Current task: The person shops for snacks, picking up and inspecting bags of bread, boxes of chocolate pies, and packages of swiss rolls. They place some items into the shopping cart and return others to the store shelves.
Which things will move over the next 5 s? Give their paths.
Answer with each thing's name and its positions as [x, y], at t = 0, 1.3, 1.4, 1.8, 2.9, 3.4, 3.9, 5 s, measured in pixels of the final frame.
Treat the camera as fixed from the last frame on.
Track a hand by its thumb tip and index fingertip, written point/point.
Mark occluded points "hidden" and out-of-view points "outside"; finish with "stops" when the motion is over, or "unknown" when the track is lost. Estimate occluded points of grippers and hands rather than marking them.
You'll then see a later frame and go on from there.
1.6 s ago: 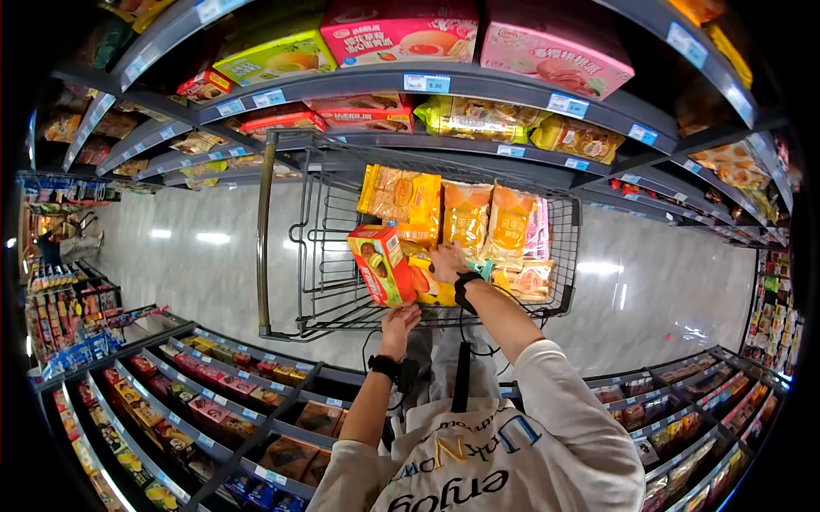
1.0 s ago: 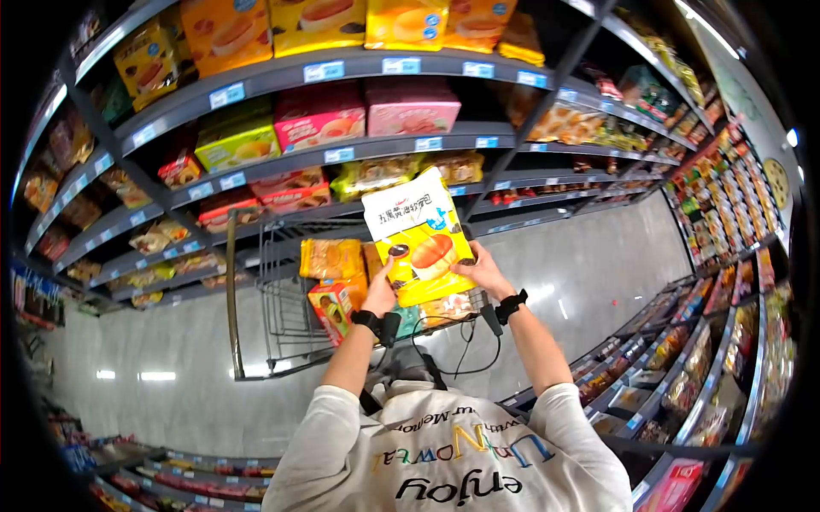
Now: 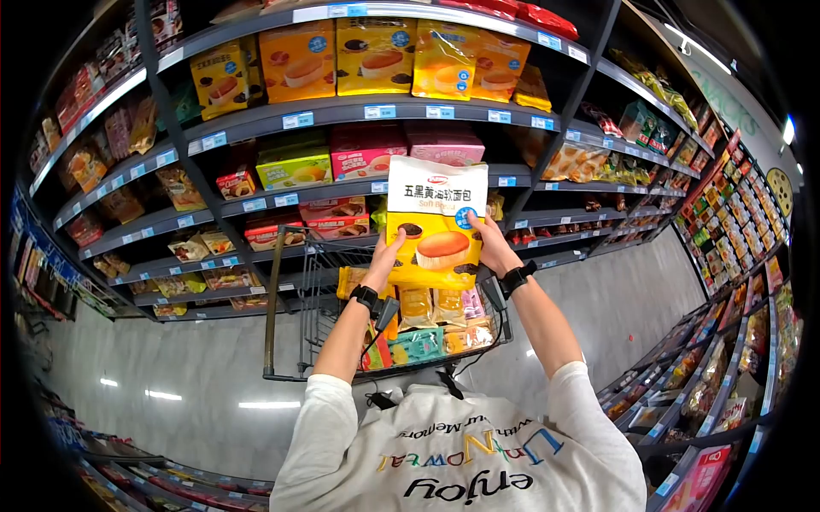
yellow and white bread bag: [434, 223] [374, 72] [376, 75] [395, 80] stops
yellow-edged clear pastry pack: [352, 282] [352, 282] [352, 282] [352, 282] [350, 288] [363, 285] [405, 321] [383, 345]
metal shopping cart: [384, 311] [384, 311] [384, 311] [384, 311] [384, 311] [384, 311] [375, 297] [328, 322]
left hand: [402, 227]/[401, 221] [341, 53]/[341, 55] [344, 59]/[341, 61] [338, 117]/[333, 106] [358, 312]/[358, 314] [359, 308]/[360, 309] [303, 302]/[310, 301] [251, 350]/[248, 346]
right hand: [469, 210]/[461, 206] [408, 69]/[420, 47] [410, 73]/[419, 50] [437, 139]/[439, 126] [371, 280]/[375, 279] [378, 280]/[382, 280] [409, 317]/[412, 317] [378, 338]/[383, 337]

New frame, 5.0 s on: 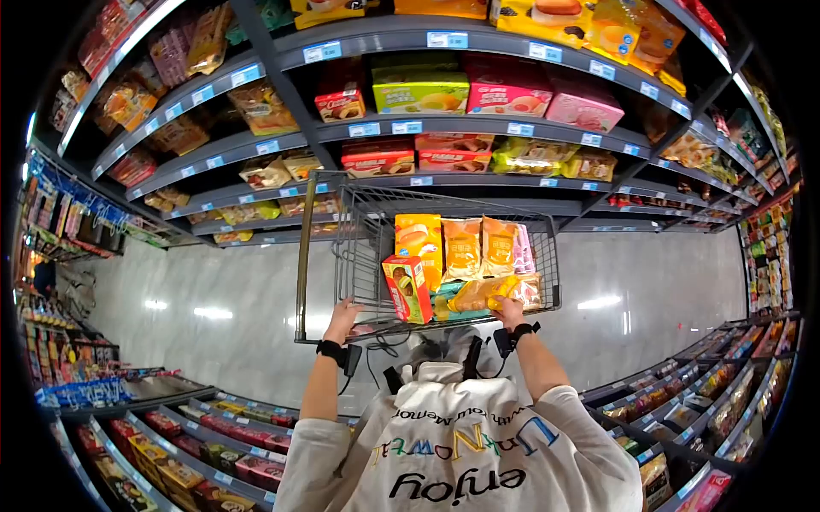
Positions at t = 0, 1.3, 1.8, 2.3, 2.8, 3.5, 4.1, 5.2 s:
orange bread bag: [418, 243] [418, 243] [322, 241] [296, 236] [309, 263] [423, 290] [465, 274] [461, 267]
yellow-edged clear pastry pack: [487, 294] [340, 311] [337, 326] [312, 308] [301, 299] stops
metal shopping cart: [429, 262] [314, 276] stops
left hand: [361, 304]/[352, 295] [318, 314]/[314, 307] [305, 316]/[308, 322] [299, 289]/[307, 291] [304, 256]/[301, 246] [412, 292]/[408, 263] [446, 280]/[446, 269] [425, 270]/[432, 261]
right hand: [495, 293]/[498, 290] [377, 293]/[375, 292] [347, 280]/[354, 284] [327, 275]/[334, 275] [347, 263]/[353, 257] [447, 252]/[450, 224] [506, 279]/[503, 262] [493, 276]/[492, 258]

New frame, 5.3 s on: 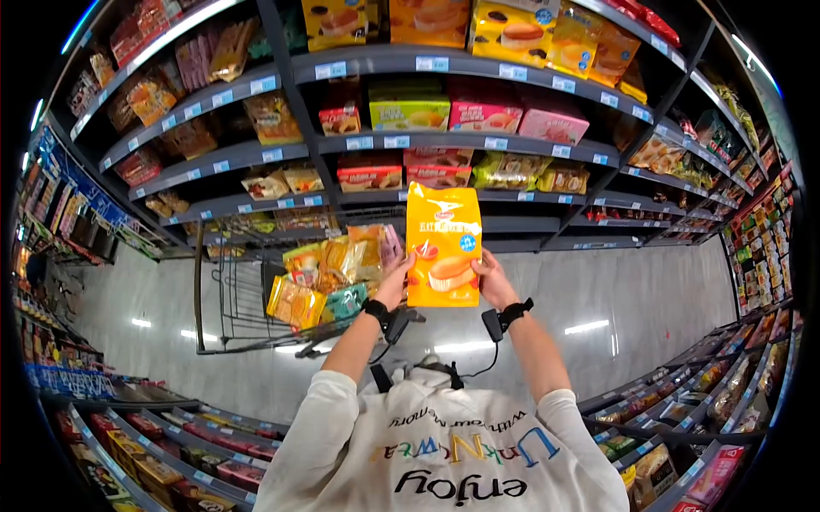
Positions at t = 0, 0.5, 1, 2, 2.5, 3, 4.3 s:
orange bread bag: [443, 246] [439, 192] [435, 90] [629, 82] [627, 62] [619, 62] [618, 61]
left hand: [413, 252]/[416, 251] [419, 212]/[417, 202] [410, 103]/[397, 87] [613, 91]/[604, 69] [611, 67]/[608, 48] [603, 78]/[597, 56] [292, 301]/[289, 307]
right hand: [473, 257]/[471, 244] [467, 206]/[468, 190] [450, 116]/[464, 95] [636, 97]/[644, 90] [637, 74]/[651, 64] [624, 75]/[637, 70] [412, 262]/[408, 263]

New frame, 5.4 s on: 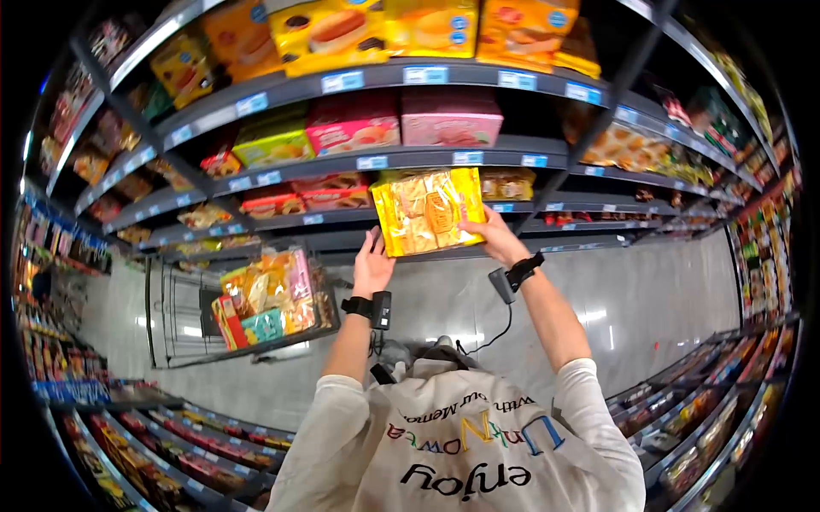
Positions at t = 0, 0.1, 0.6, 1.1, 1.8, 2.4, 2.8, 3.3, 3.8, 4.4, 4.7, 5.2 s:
yellow-edged clear pastry pack: [429, 211] [463, 208] [566, 157] [586, 120] [584, 40] [574, 50] [580, 63] stops
red and green chocolate pie box: [228, 323] [228, 323] [228, 323] [228, 323] [228, 323] [228, 323] [228, 323] [228, 323] [241, 331] [253, 343] [245, 350] [245, 350]
metal shopping cart: [243, 307] [243, 307] [243, 307] [243, 307] [243, 307] [243, 307] [243, 307] [243, 307] [236, 310] [228, 310] [241, 320] [230, 323]
left hand: [367, 230]/[381, 223] [402, 220]/[413, 213] [530, 168]/[540, 166] [556, 135]/[554, 128] [564, 68]/[563, 49] [456, 203]/[457, 202] [349, 276]/[351, 273] [265, 323]/[271, 320] [226, 321]/[219, 321] [216, 335]/[212, 334] [204, 343]/[201, 348] [206, 345]/[208, 344]
right hand: [460, 223]/[459, 205] [497, 216]/[493, 196] [608, 156]/[603, 142] [628, 114]/[624, 99] [601, 47]/[608, 31] [588, 70]/[590, 53] [476, 248]/[474, 234] [363, 320]/[362, 314] [291, 327]/[293, 321] [290, 317]/[287, 305] [303, 321]/[311, 303] [289, 300]/[293, 285]

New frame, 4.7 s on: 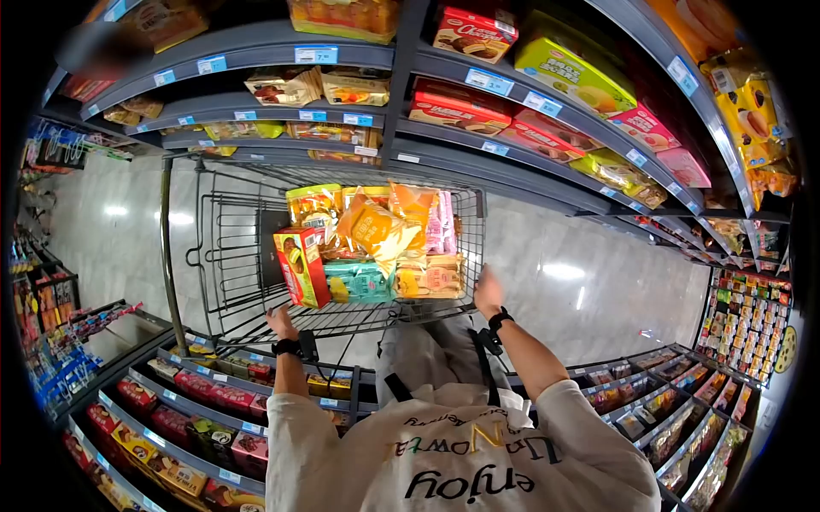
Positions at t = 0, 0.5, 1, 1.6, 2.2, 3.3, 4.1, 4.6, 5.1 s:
red and green chocolate pie box: [301, 266] [301, 266] [301, 266] [301, 266] [301, 266] [235, 269] [223, 280] [184, 277] [319, 236]
metal shopping cart: [331, 253] [314, 260] [289, 249] [268, 256] [245, 252] [222, 252] [224, 256] [227, 254] [214, 241]
left hand: [284, 300]/[269, 302] [299, 308]/[297, 303] [317, 306]/[311, 298] [256, 295]/[259, 289] [223, 294]/[219, 289] [210, 263]/[190, 259] [198, 244]/[181, 238] [143, 287]/[134, 282] [248, 284]/[240, 236]
right hand: [477, 283]/[487, 261] [468, 257]/[470, 234] [506, 252]/[500, 245] [370, 271]/[367, 255] [318, 277]/[311, 268] [293, 273]/[288, 266] [298, 273]/[295, 268] [298, 266]/[301, 260] [379, 283]/[373, 261]

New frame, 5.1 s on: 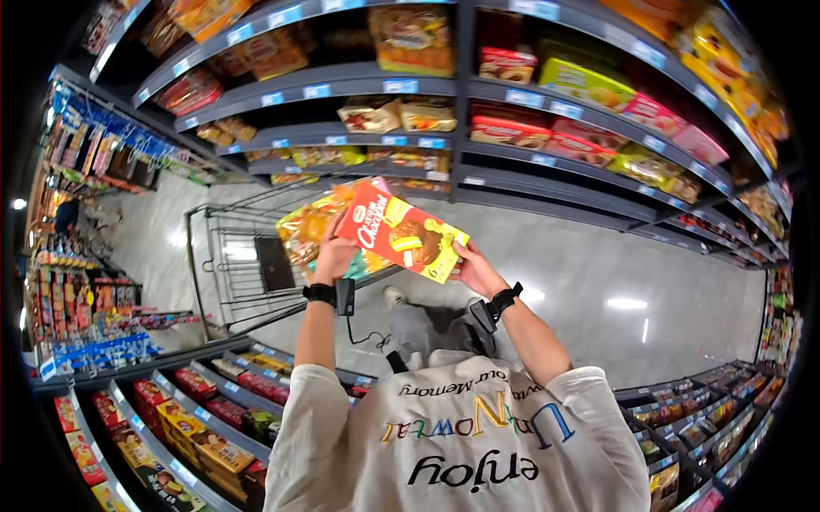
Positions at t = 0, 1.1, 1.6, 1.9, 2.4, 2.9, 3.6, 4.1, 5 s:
red and green chocolate pie box: [402, 232] [512, 201] [515, 130] [505, 124] stops
left hand: [352, 239]/[347, 206] [489, 200]/[483, 179] [492, 132]/[485, 112] [487, 123]/[475, 110] [487, 123]/[474, 109] [452, 233]/[453, 231] [346, 266]/[349, 261] [298, 292]/[303, 286] [275, 281]/[290, 280]
right hand: [456, 241]/[450, 231] [565, 211]/[567, 193] [552, 143]/[562, 121] [544, 134]/[553, 121] [546, 128]/[556, 124] [531, 248]/[529, 244] [513, 268]/[512, 264] [367, 273]/[370, 263] [380, 268]/[381, 267]

